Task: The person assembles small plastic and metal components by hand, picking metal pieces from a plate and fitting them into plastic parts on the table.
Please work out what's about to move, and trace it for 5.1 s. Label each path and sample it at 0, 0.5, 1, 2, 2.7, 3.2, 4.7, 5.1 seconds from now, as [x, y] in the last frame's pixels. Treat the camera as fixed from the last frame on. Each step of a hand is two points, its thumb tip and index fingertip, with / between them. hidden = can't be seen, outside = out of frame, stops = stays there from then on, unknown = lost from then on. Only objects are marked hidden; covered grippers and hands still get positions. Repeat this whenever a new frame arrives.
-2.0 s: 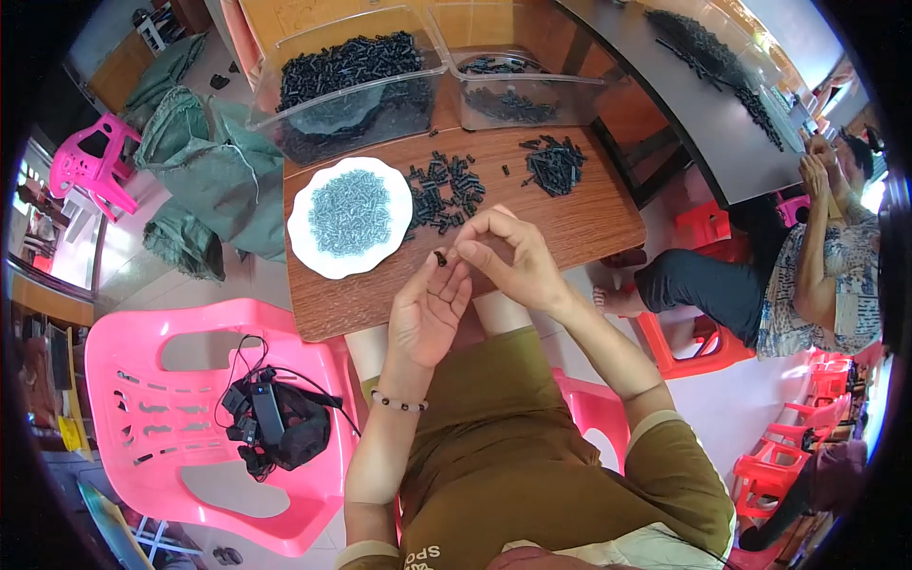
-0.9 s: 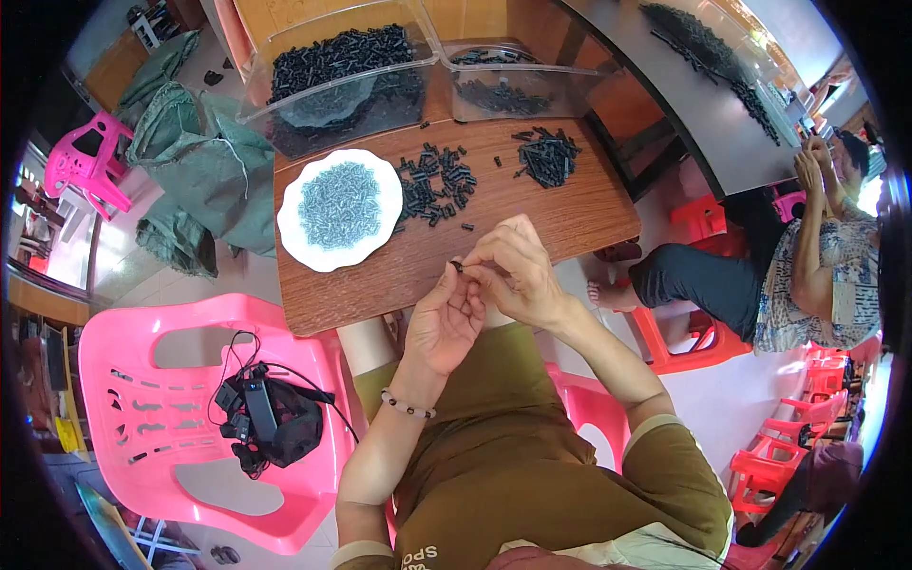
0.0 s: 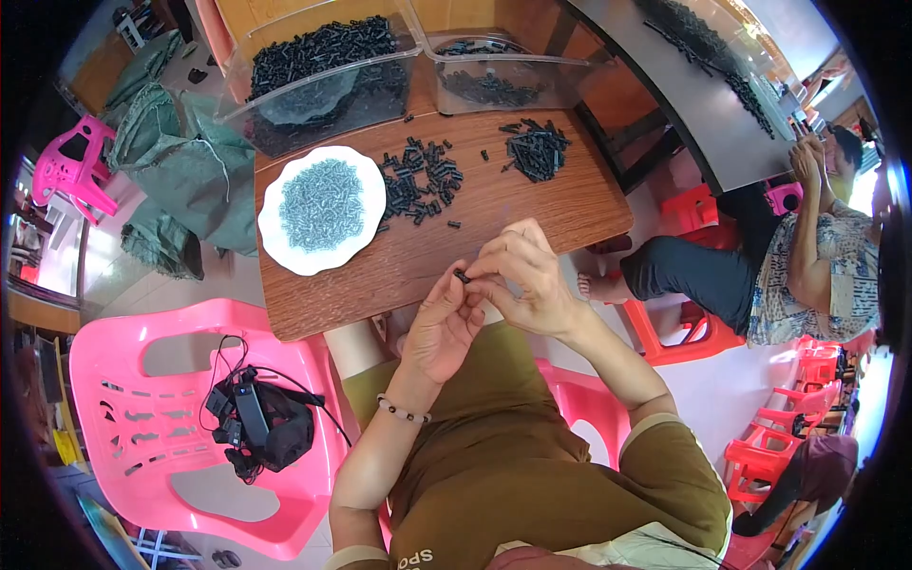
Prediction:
black plastic housing: [462, 275] [458, 278] [447, 272] [457, 273] [462, 281] [469, 287] [477, 296] [485, 302]
small black plastic insert: [455, 224] [455, 224] [445, 223] [473, 253] [491, 293] [488, 299] [489, 303] [494, 311]
left hand: [452, 281]/[459, 263] [450, 282]/[460, 268] [438, 280]/[446, 266] [446, 276]/[455, 264] [451, 287]/[459, 272] [458, 290]/[466, 277] [470, 299]/[481, 288] [474, 305]/[488, 298]
right hand: [482, 286]/[480, 271] [486, 283]/[482, 272] [462, 230]/[466, 220] [485, 254]/[478, 249] [501, 303]/[500, 290] [496, 314]/[499, 301] [496, 311]/[503, 301] [502, 317]/[484, 278]

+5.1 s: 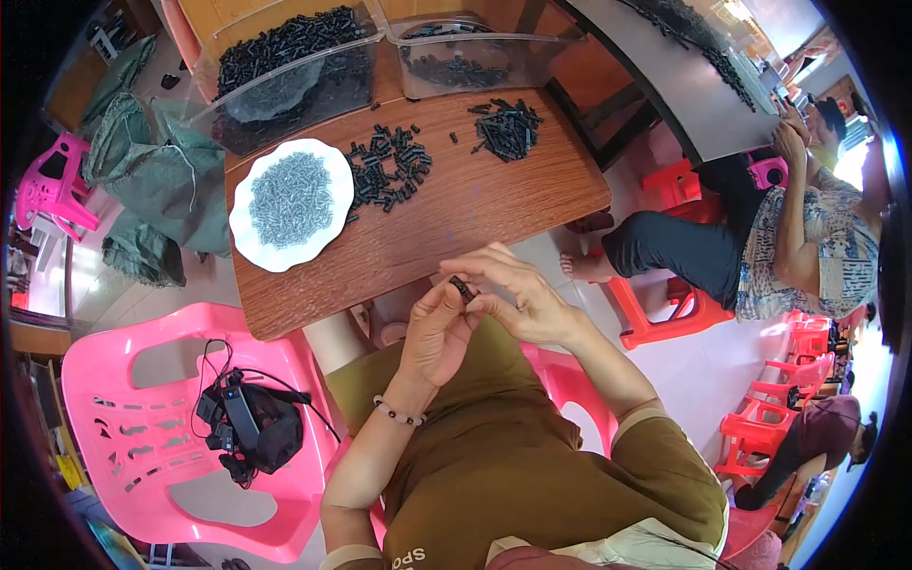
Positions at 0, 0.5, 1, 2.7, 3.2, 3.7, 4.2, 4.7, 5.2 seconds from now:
black plastic housing: [459, 286] [466, 290] [471, 296] [468, 298] [469, 304] [445, 292] [440, 287] [453, 291] [456, 295]
left hand: [448, 290]/[462, 282] [455, 293]/[465, 290] [462, 303]/[470, 297] [452, 304]/[467, 297] [460, 305]/[470, 300] [437, 298]/[442, 282] [433, 294]/[446, 280] [444, 297]/[450, 278] [442, 303]/[455, 293]
right hand: [478, 301]/[455, 261] [489, 303]/[454, 275] [491, 302]/[464, 286] [474, 317]/[455, 283] [471, 316]/[457, 293] [453, 310]/[441, 281] [455, 304]/[446, 297] [471, 306]/[451, 284] [462, 322]/[454, 272]

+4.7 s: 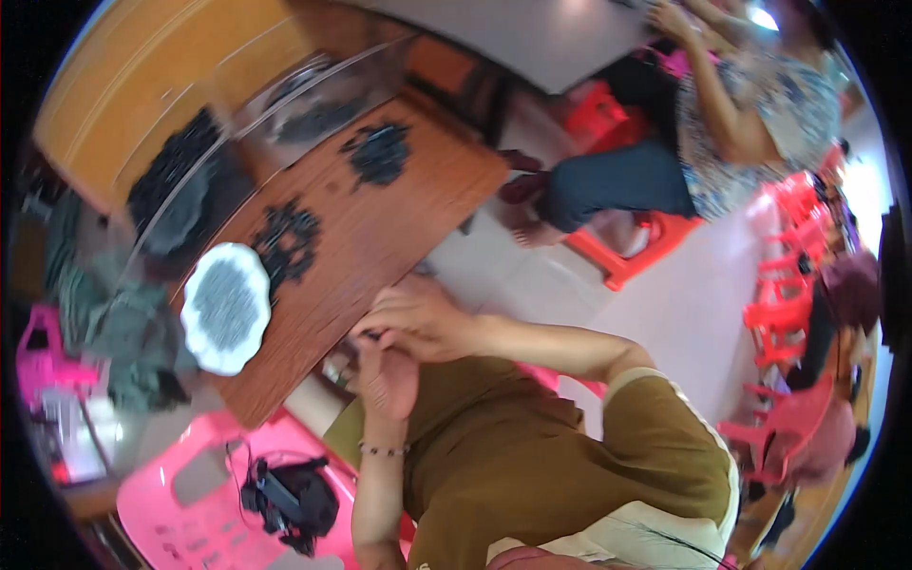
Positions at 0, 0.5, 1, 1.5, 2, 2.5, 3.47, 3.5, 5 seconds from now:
left hand: [368, 342]/[371, 320] [366, 349]/[377, 333] [365, 345]/[374, 331] [365, 345]/[376, 325] [358, 341]/[372, 319] [375, 344]/[385, 339] [361, 338]/[375, 326] [360, 338]/[374, 326] [377, 324]/[389, 322]
right hand: [383, 345]/[362, 332] [388, 360]/[359, 320] [388, 346]/[381, 316] [387, 338]/[386, 319] [389, 332]/[388, 317] [391, 349]/[370, 316] [394, 354]/[363, 324] [393, 352]/[363, 322] [298, 221]/[296, 217]

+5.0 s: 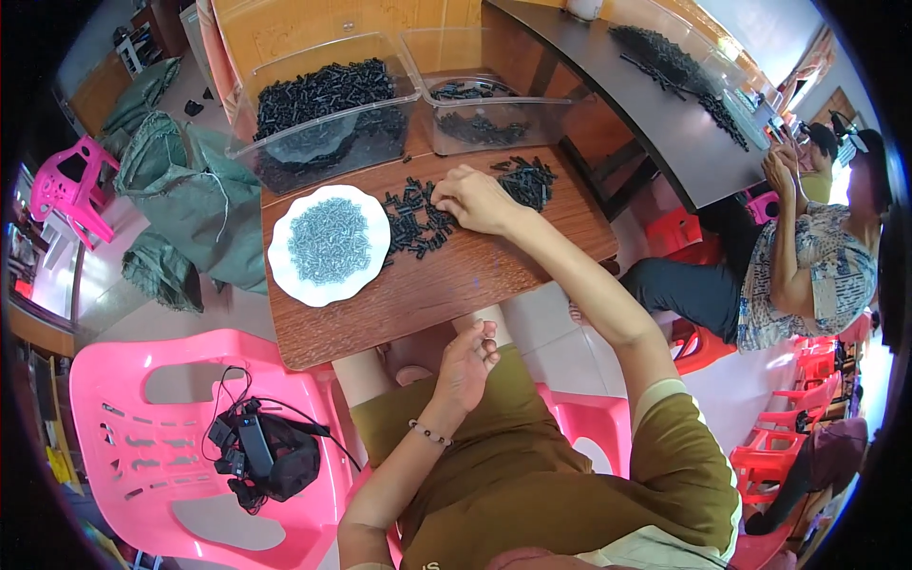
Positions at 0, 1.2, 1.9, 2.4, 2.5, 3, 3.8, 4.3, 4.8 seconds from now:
black plastic housing: [435, 204] hidden hidden hidden hidden [405, 310] [455, 314] [389, 280] [324, 245]
left hand: [478, 325]/[485, 329] [454, 308]/[451, 287] [430, 327]/[437, 318] [421, 323]/[430, 317] [423, 324]/[431, 317] [412, 316]/[410, 299] [444, 315]/[452, 300] [359, 247]/[365, 241] [318, 233]/[334, 237]
right hand: [444, 204]/[443, 200] [461, 297]/[457, 287] [364, 249]/[365, 241] [358, 246]/[361, 239] [356, 249]/[358, 244] [362, 241]/[366, 238] [472, 307]/[471, 301] [370, 235]/[373, 234] [350, 189]/[349, 190]

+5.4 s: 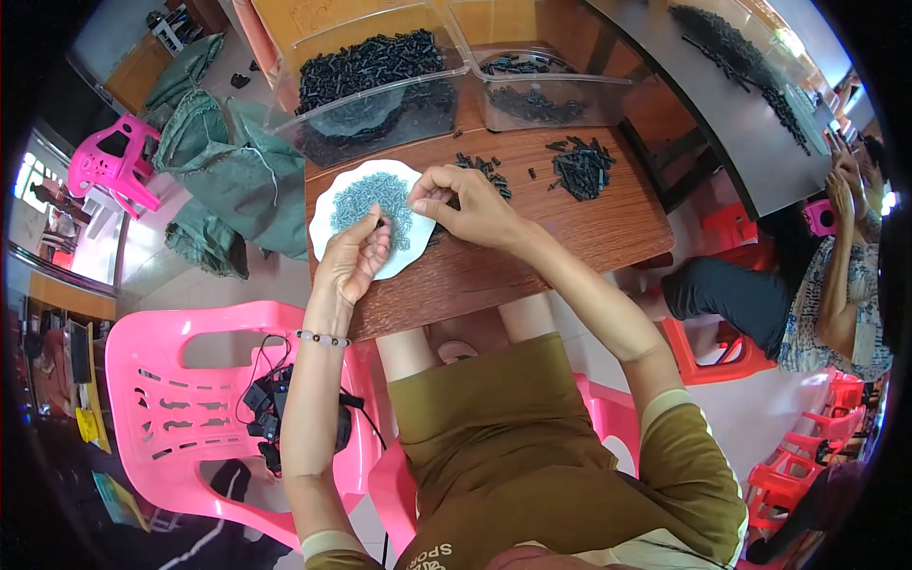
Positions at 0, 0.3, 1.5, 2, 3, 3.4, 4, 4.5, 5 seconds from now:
black plastic housing: [380, 222] [424, 241] [512, 308] [506, 308] [515, 308] [522, 310] [525, 311] [529, 312] [532, 316]
small black plastic insert: [532, 172] [532, 172] [532, 172] [532, 172] [539, 283] [536, 320] stops
small metal spring: [409, 204] [426, 236] hidden hidden hidden hidden hidden hidden hidden
left hand: [375, 208]/[383, 220] [406, 231]/[419, 237] [501, 303]/[515, 306] [494, 301]/[509, 299] [502, 309]/[515, 297] [506, 310]/[518, 299] [512, 314]/[525, 299] [516, 315]/[530, 304] [521, 317]/[534, 307]
right hand: [418, 208]/[419, 204] [440, 237]/[442, 229] [531, 309]/[531, 299] [541, 173]/[538, 168] [547, 283]/[543, 275] [546, 324]/[541, 312] [553, 328]/[547, 316] [551, 329]/[550, 319] [546, 337]/[551, 325]

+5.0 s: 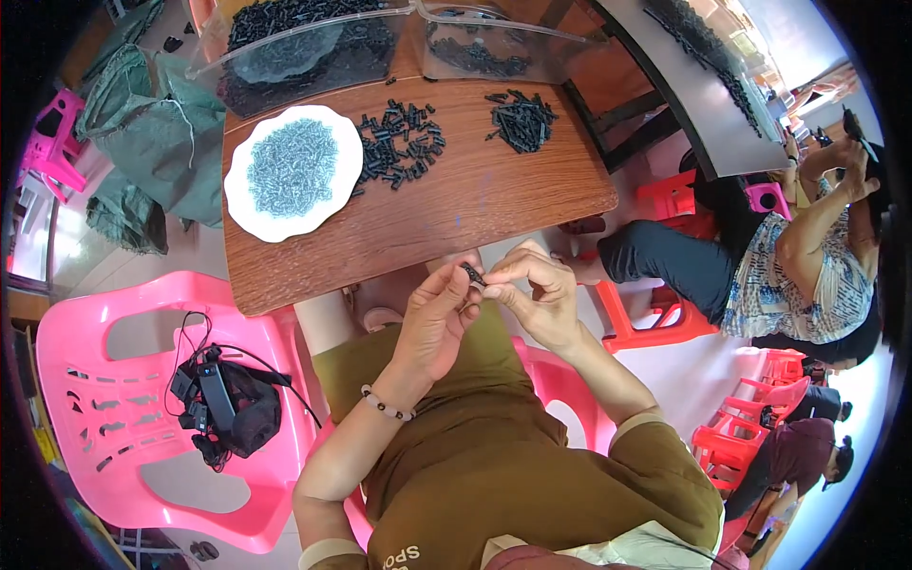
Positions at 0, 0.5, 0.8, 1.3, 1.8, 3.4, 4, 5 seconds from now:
black plastic housing: [470, 271] [474, 275] [475, 281] [482, 288] [489, 296] [496, 306] [485, 290] [491, 289]
small black plastic insert: [479, 281] [483, 284] [483, 288] [494, 296] [500, 301] hidden [498, 297] [505, 297]
left hand: [458, 272]/[471, 262] [463, 276]/[478, 266] [465, 283]/[481, 274] [471, 288]/[488, 283] [477, 296]/[493, 297] [484, 307]/[497, 304] [474, 296]/[488, 286] [476, 294]/[493, 283]
right hand: [486, 294]/[491, 281] [491, 295]/[495, 285] [494, 297]/[495, 291] [498, 296]/[503, 265] [497, 319]/[477, 273] [502, 315]/[489, 288] [503, 312]/[500, 264] [505, 307]/[516, 294]

